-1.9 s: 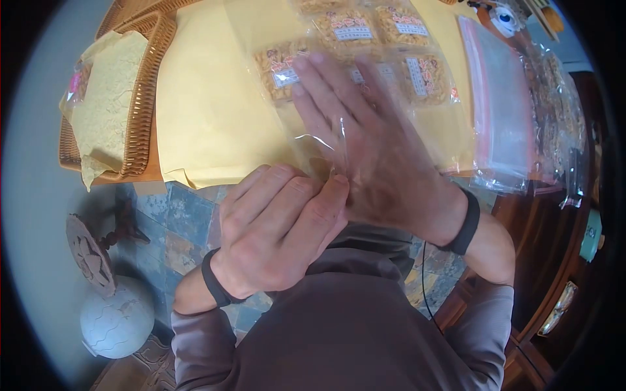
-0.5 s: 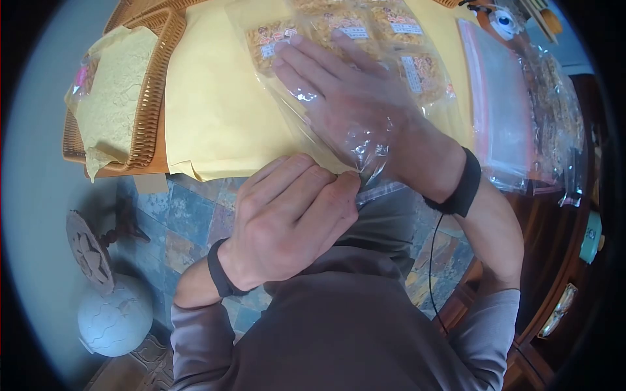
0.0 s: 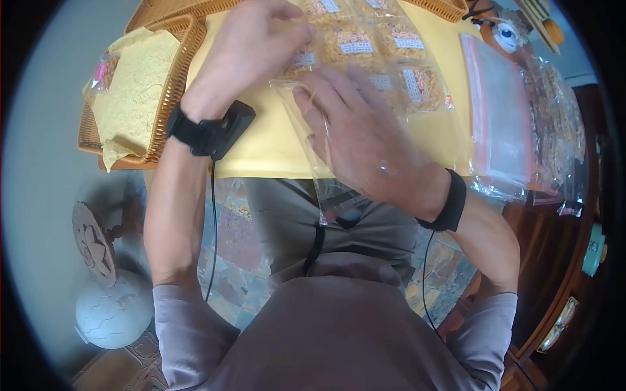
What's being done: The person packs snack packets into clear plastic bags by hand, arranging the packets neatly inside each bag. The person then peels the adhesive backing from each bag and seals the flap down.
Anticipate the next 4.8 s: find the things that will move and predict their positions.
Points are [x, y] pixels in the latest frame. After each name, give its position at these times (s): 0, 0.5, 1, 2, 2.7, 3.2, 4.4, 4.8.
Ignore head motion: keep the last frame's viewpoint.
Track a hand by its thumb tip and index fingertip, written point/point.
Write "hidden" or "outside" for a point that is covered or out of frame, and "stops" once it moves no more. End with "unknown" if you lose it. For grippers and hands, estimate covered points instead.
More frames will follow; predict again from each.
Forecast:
yellow snack packet with white label: [296, 61] [297, 66] [294, 57] [288, 37] [281, 23] stops
left hand: [308, 27]/[294, 24] [323, 31]/[294, 27] [317, 27]/[300, 26] [305, 148]/[296, 112] [309, 154]/[300, 112] [302, 138]/[283, 97] outside outside
right hand: [317, 136]/[307, 93] [320, 141]/[312, 92] [316, 132]/[309, 80] [315, 125]/[311, 72] [310, 102]/[298, 58] [406, 203]/[394, 177] [429, 174]/[444, 137] [435, 172]/[441, 147]

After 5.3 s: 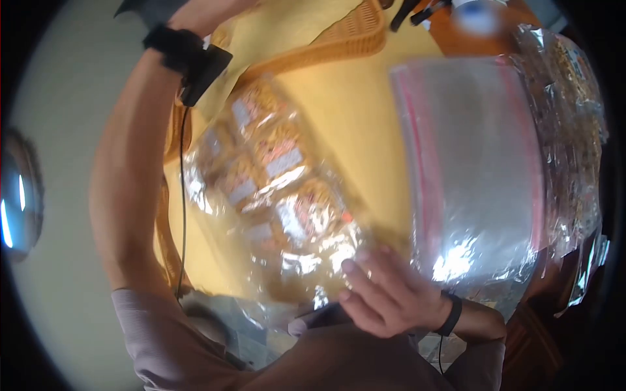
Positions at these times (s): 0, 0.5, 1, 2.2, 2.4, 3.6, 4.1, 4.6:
clear plastic bag of snack packets: [266, 213] [266, 213] [258, 237] [257, 218] [262, 216] [256, 213] [255, 212] [284, 254]
yellow snack packet with white label: [267, 246] [267, 246] [267, 246] hidden hidden [242, 250] [239, 249] [250, 251]
yellow snack packet with white label: [252, 102] [248, 390] [238, 324] [210, 275] [209, 265] [191, 251] stops
left hand: outside [269, 383]/[257, 345] [261, 312]/[236, 290] [254, 276]/[228, 253] [256, 266]/[222, 242] [268, 278]/[236, 249] [283, 284]/[231, 247] [316, 352]/[315, 336]
right hand: [344, 302]/[349, 291] [339, 284]/[329, 276] [299, 301]/[290, 301] [263, 295]/[232, 281] [270, 291]/[236, 273] [274, 290]/[253, 268] [278, 293]/[251, 275] [334, 337]/[324, 327]

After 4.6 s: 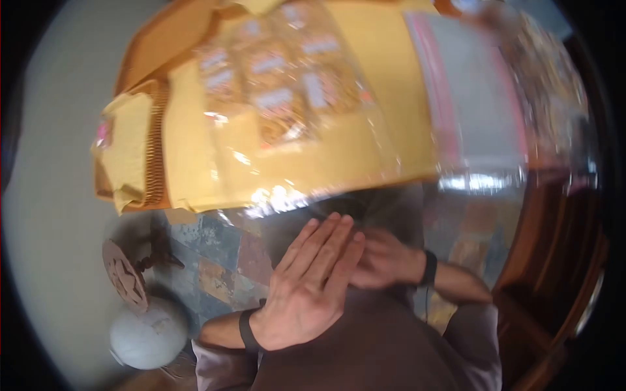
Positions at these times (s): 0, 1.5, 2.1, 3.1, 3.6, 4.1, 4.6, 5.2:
left hand: [337, 263]/[344, 226] [466, 350]/[467, 324] [340, 182]/[371, 198] [276, 169]/[292, 165] [293, 167]/[307, 165] [301, 171]/[309, 171] [325, 174]/[324, 173] [323, 227]/[322, 220]
right hand: [345, 260]/[334, 244] [388, 185]/[406, 172] [383, 197]/[395, 182] [266, 389]/[251, 373] [266, 343]/[232, 311] [239, 288]/[229, 281] [259, 301]/[232, 260] [269, 280]/[259, 240]

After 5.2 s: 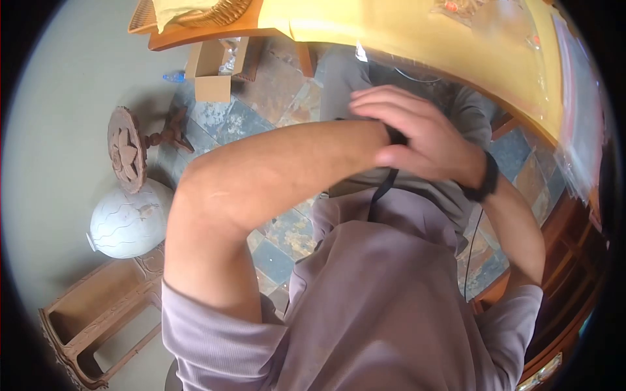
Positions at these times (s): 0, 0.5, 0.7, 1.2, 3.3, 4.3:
clear plastic bag of snack packets: [460, 20] [460, 20] [460, 20] [460, 20] [460, 20] outside
left hand: [412, 143]/[412, 136] [438, 120]/[444, 110] [461, 116]/[471, 103] unknown
right hand: [377, 170]/[369, 113] [524, 146]/[489, 147] [495, 158]/[470, 159] unknown

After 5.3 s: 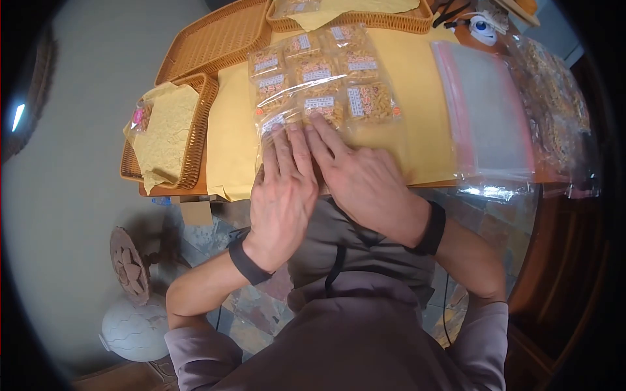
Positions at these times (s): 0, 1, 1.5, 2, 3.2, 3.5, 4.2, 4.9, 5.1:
left hand: [298, 168]/[290, 127] [284, 174]/[288, 139] [285, 173]/[292, 160] [317, 253]/[319, 243] [346, 211]/[345, 195] [350, 228]/[354, 215] [354, 260]/[360, 252] [295, 241]/[289, 226] [312, 254]/[308, 240]
right hand: [335, 170]/[319, 129] [344, 193]/[323, 159] [352, 203]/[335, 174] [408, 238]/[406, 221] [414, 192]/[417, 177] [418, 217]/[424, 203] [435, 192]/[436, 183] [452, 249]/[454, 235] [441, 241]/[442, 219]

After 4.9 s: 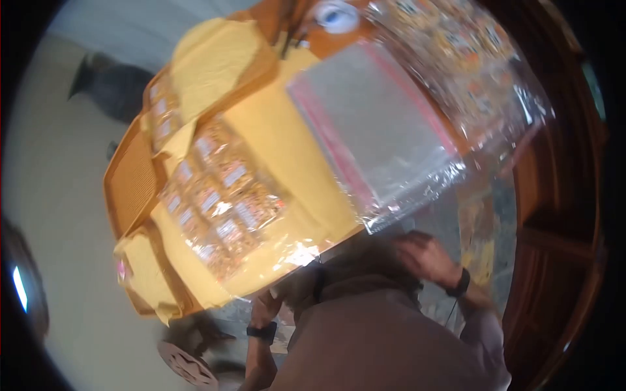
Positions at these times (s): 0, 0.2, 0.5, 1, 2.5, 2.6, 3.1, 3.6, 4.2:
clear plastic bag of snack packets: [230, 227] [230, 227] [230, 227] [230, 227] [230, 227] [230, 227] [221, 228] [217, 229] [221, 222]
yellow snack packet with white label: [158, 91] [158, 91] [158, 91] [162, 90] [267, 315] [270, 311] [263, 280] [250, 277] [225, 320]
left hand: [282, 291]/[273, 281] [283, 310]/[277, 299] [153, 222]/[159, 221] [168, 86]/[156, 94] [285, 327]/[259, 296] [293, 320]/[262, 290] [286, 290]/[256, 266] [274, 285]/[241, 264] [247, 323]/[218, 310]
right hand: [392, 252]/[388, 240] [359, 271]/[344, 262] [303, 246]/[288, 237] [303, 247]/[290, 240] [280, 246]/[257, 233] [275, 242]/[256, 234] [259, 241]/[248, 241] [259, 242]/[245, 243] [277, 236]/[264, 228]

